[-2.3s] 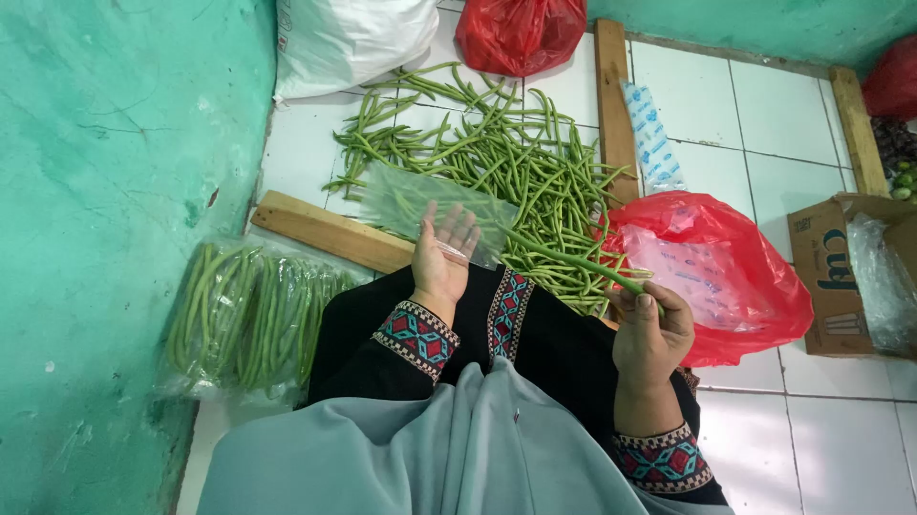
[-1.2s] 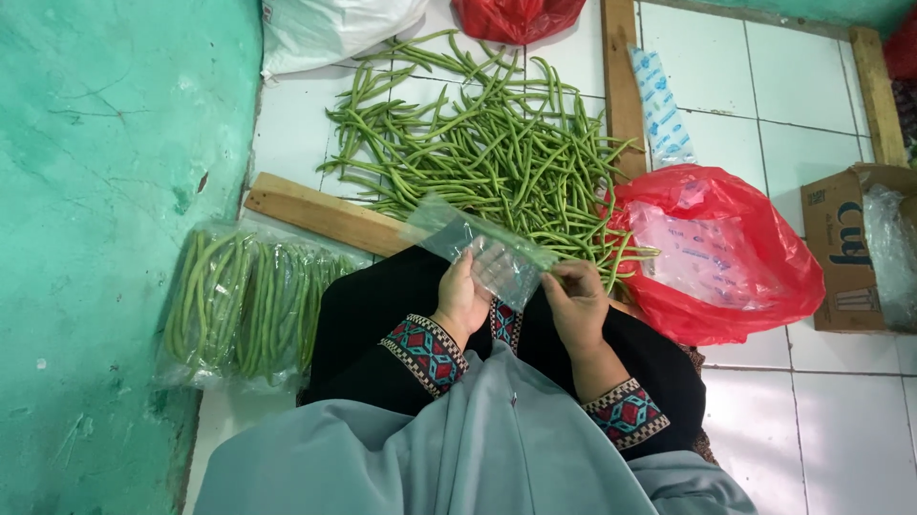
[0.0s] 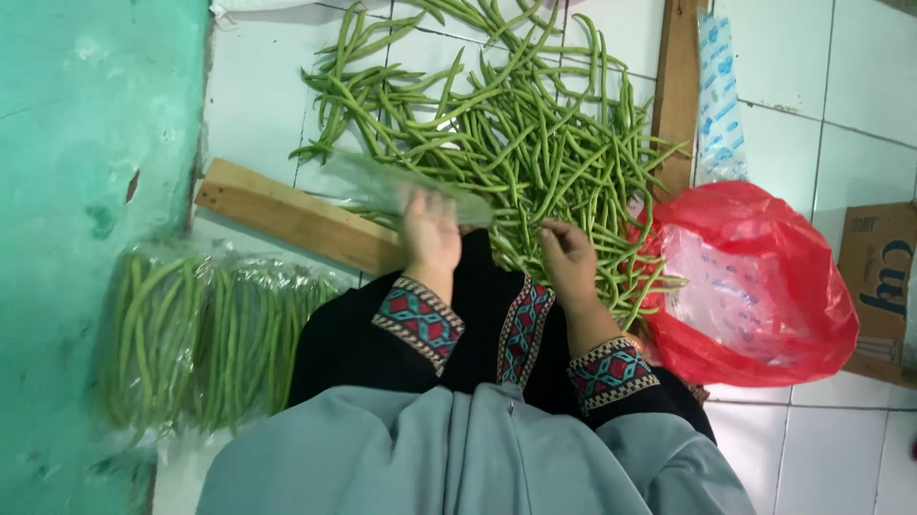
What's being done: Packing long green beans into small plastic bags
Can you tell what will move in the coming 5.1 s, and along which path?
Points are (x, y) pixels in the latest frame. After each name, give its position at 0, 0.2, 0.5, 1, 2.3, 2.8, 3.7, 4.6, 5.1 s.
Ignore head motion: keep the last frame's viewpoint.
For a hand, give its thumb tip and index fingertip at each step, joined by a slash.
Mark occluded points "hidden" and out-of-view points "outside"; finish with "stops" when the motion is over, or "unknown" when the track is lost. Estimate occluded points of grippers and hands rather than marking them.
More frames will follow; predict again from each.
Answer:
small clear plastic bag: (407, 193) (397, 175) (392, 165) (398, 163) (427, 165) (387, 160) (391, 158) (390, 158) (401, 157)
long green bean: (415, 182) (404, 161) (400, 145) (408, 140) hidden hidden hidden hidden hidden
long green bean: hidden hidden hidden (571, 190) (444, 153) (385, 147) (385, 144) hidden hidden
long green bean: hidden hidden hidden hidden hidden hidden hidden (527, 173) (484, 178)
left hand: (410, 189)/(407, 187) (399, 163)/(389, 159) (398, 159)/(385, 148) (391, 163)/(390, 144) (416, 153)/(427, 143) (379, 157)/(374, 141) (382, 157)/(377, 139) (385, 156)/(379, 142) (401, 144)/(394, 135)
right hand: (544, 232)/(543, 223) (513, 207)/(508, 198) (486, 206)/(487, 197) (629, 194)/(640, 190) (491, 161)/(493, 152) (504, 200)/(504, 194) (508, 202)/(504, 193) (571, 217)/(562, 208) (551, 214)/(544, 205)

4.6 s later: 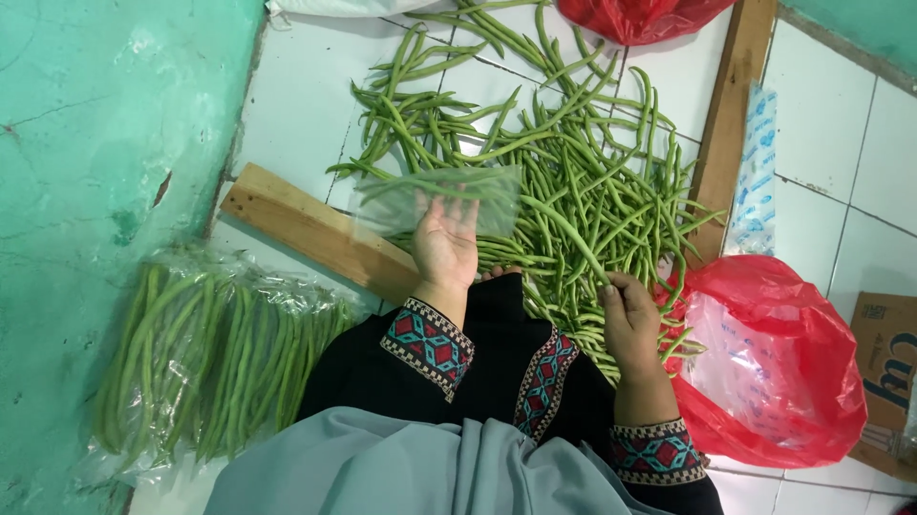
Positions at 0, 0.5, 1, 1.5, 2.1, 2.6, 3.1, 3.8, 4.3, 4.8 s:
small clear plastic bag: (437, 202) (451, 206) (482, 222) (491, 229) (528, 280) (484, 253) (462, 220) (467, 217) (466, 217) (477, 217)
long green bean: (572, 233) (529, 234) (494, 213) (497, 214) hidden hidden hidden hidden hidden hidden
long green bean: hidden hidden hidden hidden hidden hidden hidden (638, 215) (640, 268) (575, 260)
left hand: (432, 199)/(428, 184) (455, 193)/(447, 181) (495, 209)/(494, 214) (506, 225)/(499, 217) (501, 271)/(525, 256) (464, 242)/(484, 227) (442, 213)/(447, 201) (443, 211)/(455, 198) (441, 212)/(453, 201) (447, 209)/(463, 199)
right hand: (611, 286)/(603, 276) (594, 283)/(587, 272) (574, 264)/(583, 260) (547, 241)/(555, 224) (562, 311)/(572, 302) (616, 325)/(619, 315) (577, 203)/(580, 192) (644, 217)/(650, 210) (707, 301)/(712, 291) (640, 271)/(643, 261)

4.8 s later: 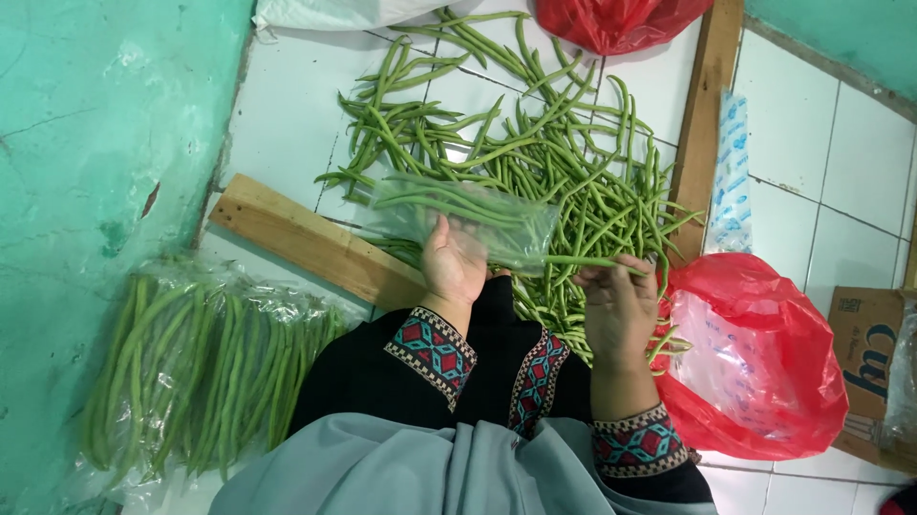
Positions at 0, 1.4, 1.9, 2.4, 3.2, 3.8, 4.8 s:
small clear plastic bag: (463, 222) (469, 226) (441, 220) (442, 220) (443, 219) (450, 216) (458, 219)
long green bean: hidden hidden hidden hidden (605, 262) (580, 259) (521, 263)
left hand: (433, 214)/(448, 204) (456, 218)/(470, 210) (419, 215)/(428, 196) (420, 209)/(431, 188) (422, 212)/(437, 194) (426, 216)/(444, 205) (433, 214)/(452, 202)
right hand: (622, 269)/(624, 259) (539, 256)/(545, 245) (552, 244)/(551, 236) (551, 244)/(563, 228) (636, 299)/(643, 286) (610, 294)/(618, 282) (561, 289)/(564, 276)

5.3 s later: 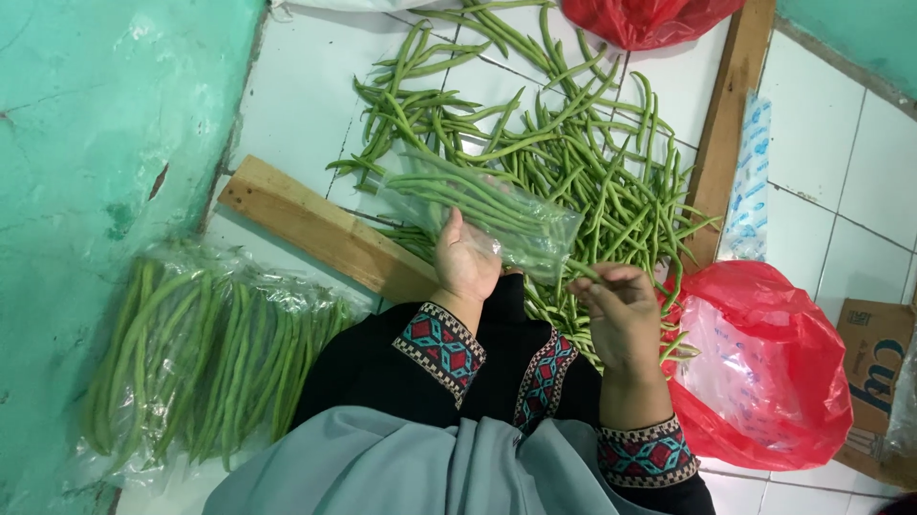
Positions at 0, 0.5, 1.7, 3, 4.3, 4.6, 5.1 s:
small clear plastic bag: (480, 212) (482, 208) (457, 208) (452, 197) (458, 196) (465, 197) (471, 195)
long green bean: hidden hidden hidden (656, 266) (555, 262) (510, 238) hidden
left hand: (451, 212)/(469, 198) (459, 212)/(478, 197) (432, 200)/(451, 181) (439, 195)/(457, 173) (447, 196)/(462, 189) (457, 202)/(467, 200) (465, 194)/(482, 185)
right hand: (589, 287)/(611, 278) (559, 263)/(573, 263) (511, 255)/(532, 251) (733, 329)/(729, 328) (614, 303)/(615, 295) (573, 272)/(576, 262) (538, 248)/(541, 237)

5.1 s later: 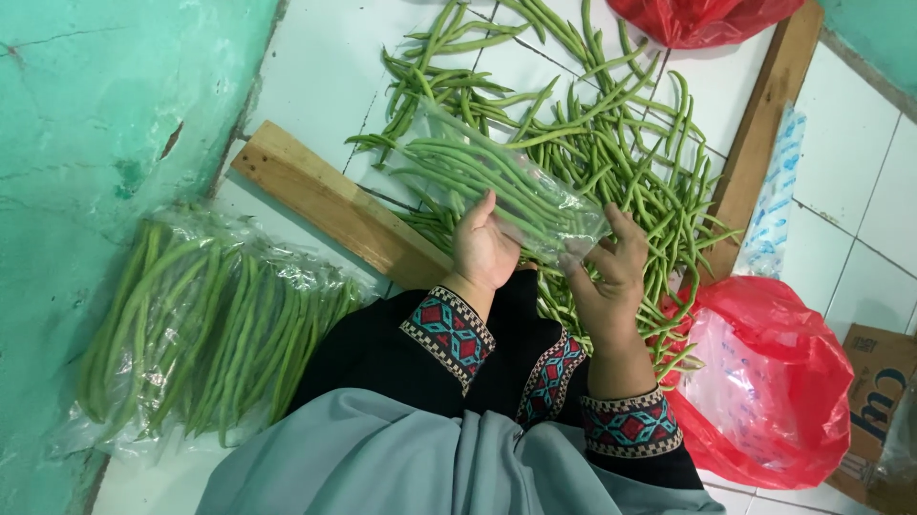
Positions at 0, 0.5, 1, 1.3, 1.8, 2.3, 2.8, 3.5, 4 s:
long green bean: hidden hidden hidden (600, 270) (654, 284) (608, 282) (531, 233) hidden hidden
left hand: (492, 187)/(509, 178) (464, 186)/(479, 179) (462, 184)/(479, 177) (462, 186)/(479, 175) (466, 184)/(478, 174) (482, 184)/(493, 176) (496, 193)/(512, 184) (497, 190)/(507, 202) (502, 182)/(514, 201)
right hand: (563, 252)/(567, 240) (570, 276)/(574, 267) (548, 266)/(559, 265) (626, 298)/(632, 294) (718, 340)/(723, 333) (676, 323)/(679, 321) (597, 273)/(600, 267) (575, 265)/(586, 255) (574, 262)/(581, 258)

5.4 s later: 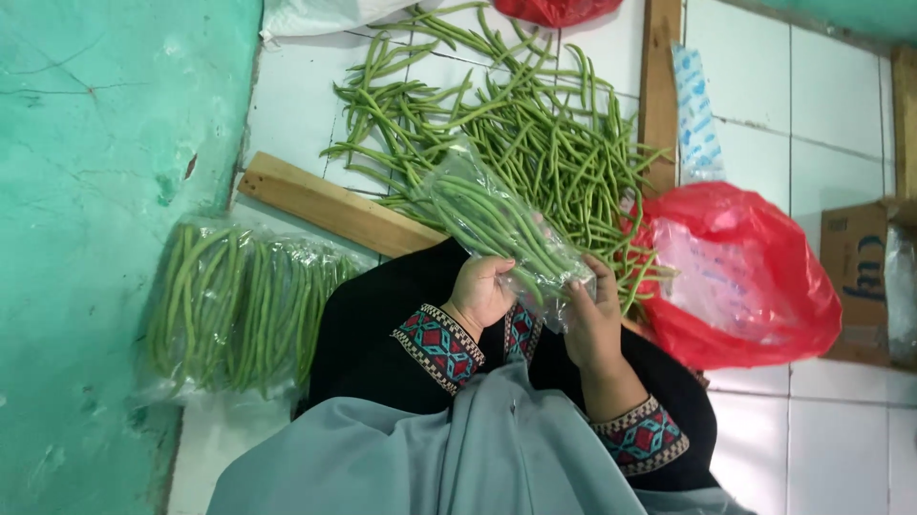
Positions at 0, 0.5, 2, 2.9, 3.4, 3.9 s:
small clear plastic bag: (504, 233) (577, 313) (577, 371) (556, 347) (538, 325) (537, 322)
left hand: (514, 266)/(518, 251) (545, 357)/(558, 349) (592, 356)/(600, 346) (553, 346)/(554, 311) (533, 342)/(533, 328) (529, 337)/(527, 323)
right hand: (575, 282)/(588, 261) (605, 330)/(623, 312) (586, 351)/(579, 348) (598, 309)/(583, 295) (563, 323)/(555, 313) (538, 332)/(543, 331)

